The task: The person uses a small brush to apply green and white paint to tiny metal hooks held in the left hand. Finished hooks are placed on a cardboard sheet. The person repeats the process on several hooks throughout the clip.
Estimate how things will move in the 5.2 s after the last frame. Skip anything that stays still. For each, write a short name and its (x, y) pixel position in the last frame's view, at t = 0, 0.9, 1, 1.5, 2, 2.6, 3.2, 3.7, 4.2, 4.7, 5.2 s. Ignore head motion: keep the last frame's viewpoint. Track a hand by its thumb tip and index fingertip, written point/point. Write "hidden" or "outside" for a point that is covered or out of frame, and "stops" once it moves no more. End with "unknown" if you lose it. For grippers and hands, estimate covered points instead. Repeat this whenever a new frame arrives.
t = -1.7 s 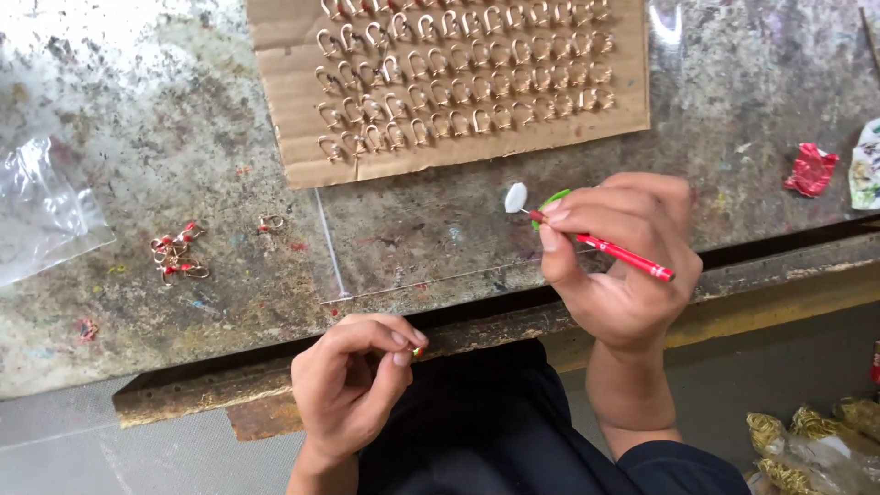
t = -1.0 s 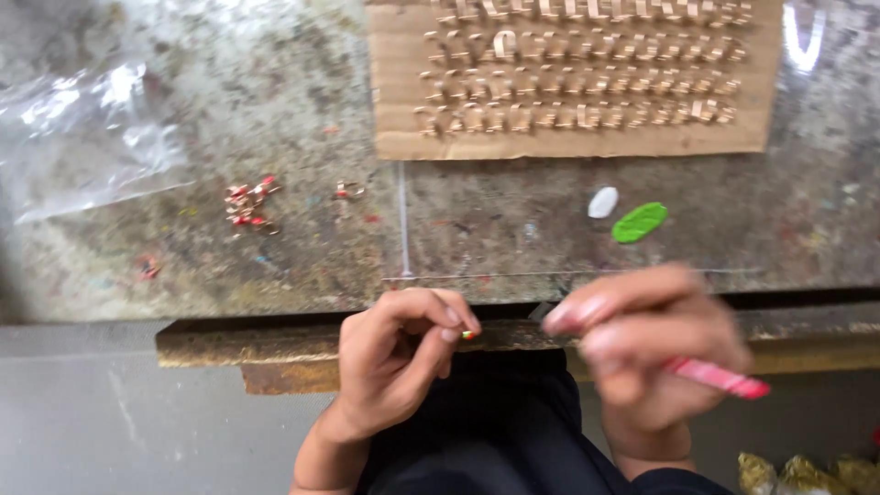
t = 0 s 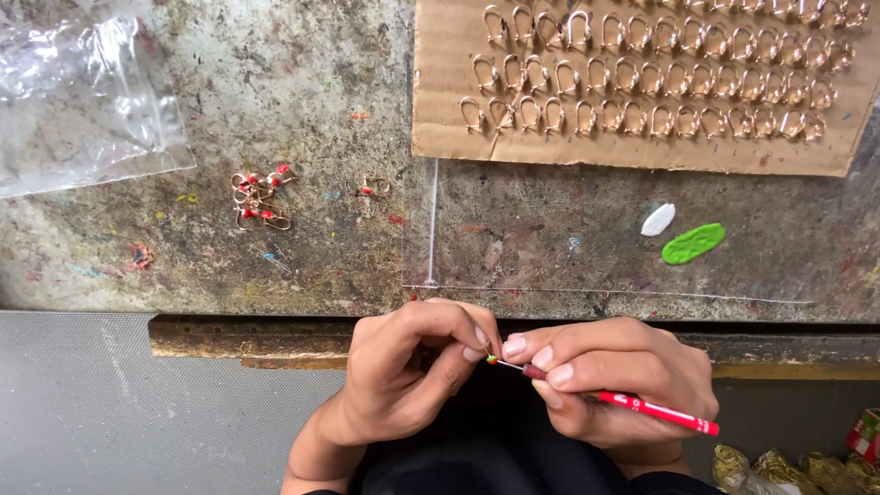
thin red paint brush: (612, 397) (609, 400) (611, 399) (691, 426) (770, 301) (641, 416) (607, 398) (594, 403) (603, 405) stops
small gold hook with red and green bead: (490, 357) (489, 359) (489, 359) (492, 359) (500, 363) (501, 330) (506, 323) (504, 321) (504, 327) stops
left hand: (475, 345)/(473, 339) (474, 343)/(474, 341) (475, 343)/(475, 341) (475, 344)/(476, 346) (497, 358)/(483, 354) (501, 334)/(480, 333) (502, 325)/(481, 323) (501, 327)/(481, 322) (500, 330)/(481, 327) stops
right hand: (541, 378)/(554, 381) (540, 386)/(554, 384) (541, 387)/(556, 384) (628, 391)/(637, 385) (705, 252)/(719, 260) (583, 396)/(599, 389) (544, 362)/(568, 364) (535, 369)/(562, 369) (537, 371)/(569, 372) stops

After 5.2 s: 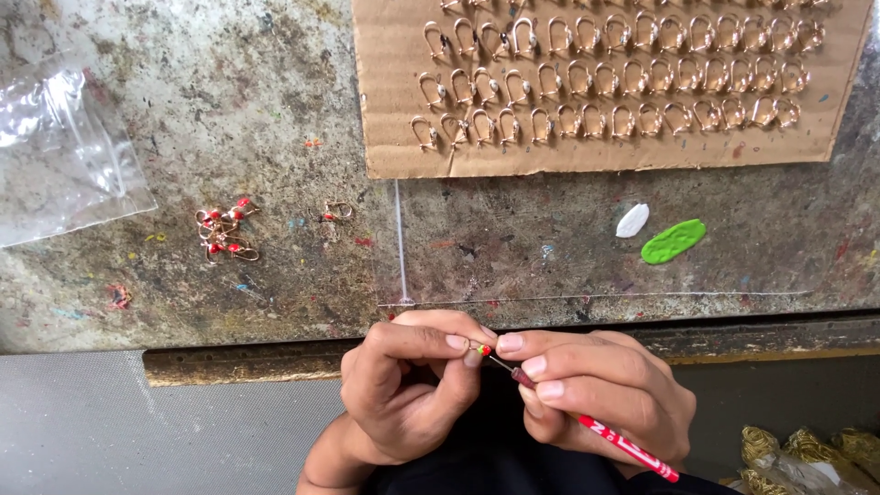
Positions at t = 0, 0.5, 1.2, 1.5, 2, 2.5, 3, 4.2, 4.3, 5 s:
thin red paint brush: (584, 421) (588, 418) (588, 417) (607, 430) (746, 351) (752, 314) (692, 461) (599, 415) (600, 413) (592, 410)
small gold hook with red and green bead: (478, 348) (479, 354) (480, 354) (484, 363) (491, 390) (493, 387) (489, 364) (484, 356) stops
left hand: (475, 350)/(456, 347) (473, 355)/(452, 352) (472, 354)/(452, 352) (468, 362)/(459, 355) (477, 375)/(480, 383) (481, 374)/(479, 374) (474, 357)/(473, 351) (467, 350)/(467, 342) stops
right hand: (517, 390)/(548, 391) (523, 390)/(552, 392) (521, 393)/(551, 394) (551, 412)/(568, 405) (668, 300)/(709, 309) (677, 260)/(698, 265) (610, 450)/(610, 418) (531, 396)/(554, 395) (534, 395)/(554, 392) (524, 388)/(547, 388)

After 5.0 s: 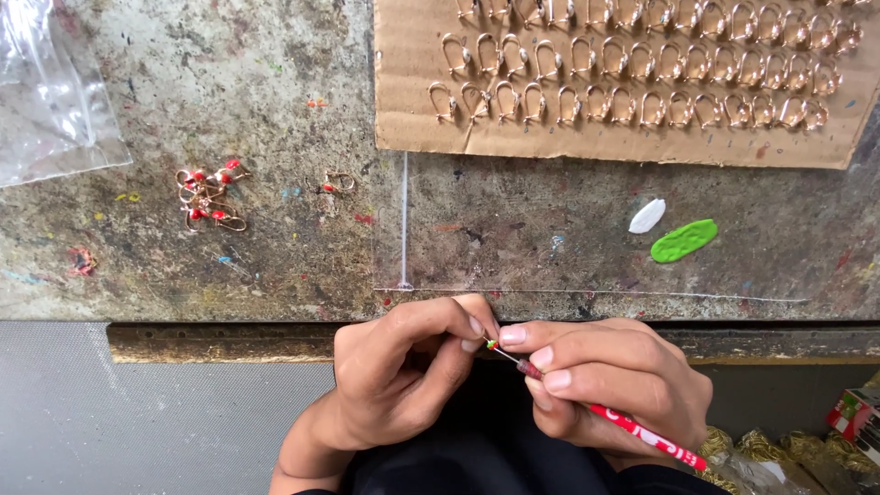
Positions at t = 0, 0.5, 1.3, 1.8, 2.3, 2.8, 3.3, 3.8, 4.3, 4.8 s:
thin red paint brush: (600, 410) (605, 413) (605, 415) (626, 436) (581, 423) (582, 429) (589, 444) (595, 446) (651, 476) (638, 484)
small gold hook with red and green bead: (490, 342) (489, 350) (488, 351) (490, 362) (502, 395) (506, 403) (512, 413) (524, 421) outside (766, 170)
left hand: (468, 336)/(470, 327) (469, 341)/(471, 333) (469, 342)/(470, 336) (470, 351)/(473, 351) (489, 389)/(487, 391) (496, 402)/(493, 403) (510, 418)/(496, 411) (512, 421)/(506, 419) (562, 485)/(567, 474) outside
right hand: (526, 383)/(553, 384) (536, 392)/(560, 390) (537, 394)/(558, 393) (570, 400)/(560, 377) (514, 380)/(518, 377) (513, 386)/(516, 384) (518, 390)/(524, 401) (530, 404)/(529, 412) (565, 436)/(588, 435) (575, 462)/(582, 451)

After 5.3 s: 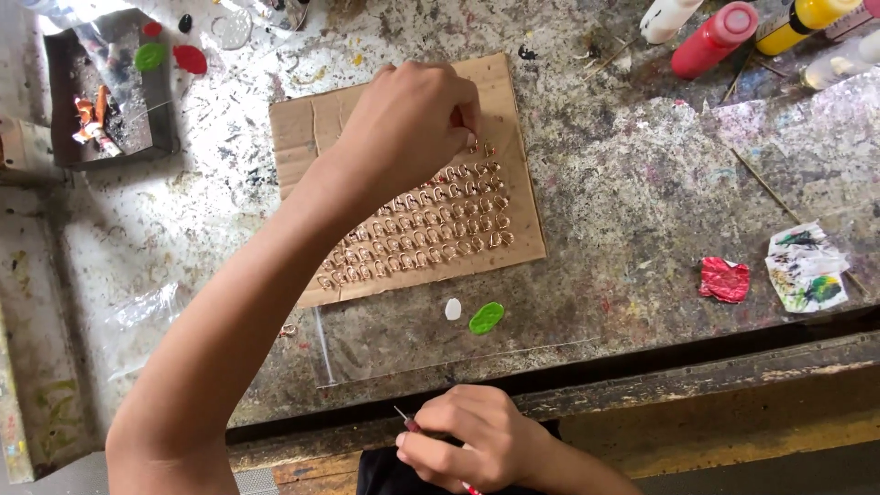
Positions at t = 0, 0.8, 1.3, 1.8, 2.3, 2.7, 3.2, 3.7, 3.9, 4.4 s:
thin red paint brush: (441, 458) (445, 457) (445, 457) (445, 459) (447, 462) (447, 455) (431, 454) (526, 437) (748, 378) (806, 345)
small gold hook with red bead: (287, 330) (287, 330) (287, 330) (287, 330) (287, 330) (287, 330) (293, 328) (340, 439) (365, 439) (370, 437)
left hand: (455, 127)/(466, 136) (461, 126)/(472, 133) (462, 130)/(471, 133) (467, 132)/(474, 135) (445, 123)/(454, 120) (260, 326)/(254, 279) (275, 345)/(270, 330) (343, 442)/(331, 450) (368, 443)/(363, 449) (368, 432)/(367, 443)
right hand: (409, 455)/(404, 442) (409, 454)/(404, 443) (413, 455)/(407, 443) (413, 456)/(406, 444) (417, 444)/(408, 432) (426, 432)/(412, 424) (435, 419)/(409, 408) (514, 409)/(500, 418) (728, 340)/(751, 342) (801, 303)/(793, 297)

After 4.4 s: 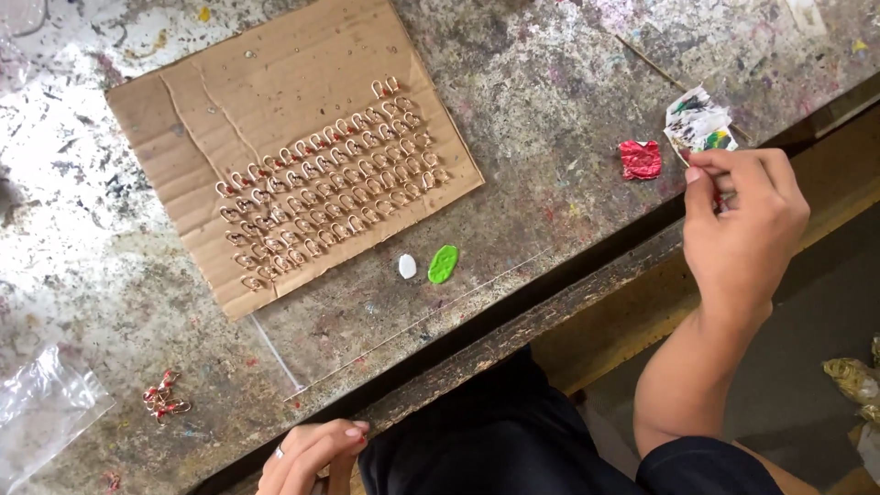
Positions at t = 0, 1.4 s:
thin red paint brush: (715, 197) (504, 285)
right hand: (702, 163)/(696, 159) (472, 274)/(484, 275)

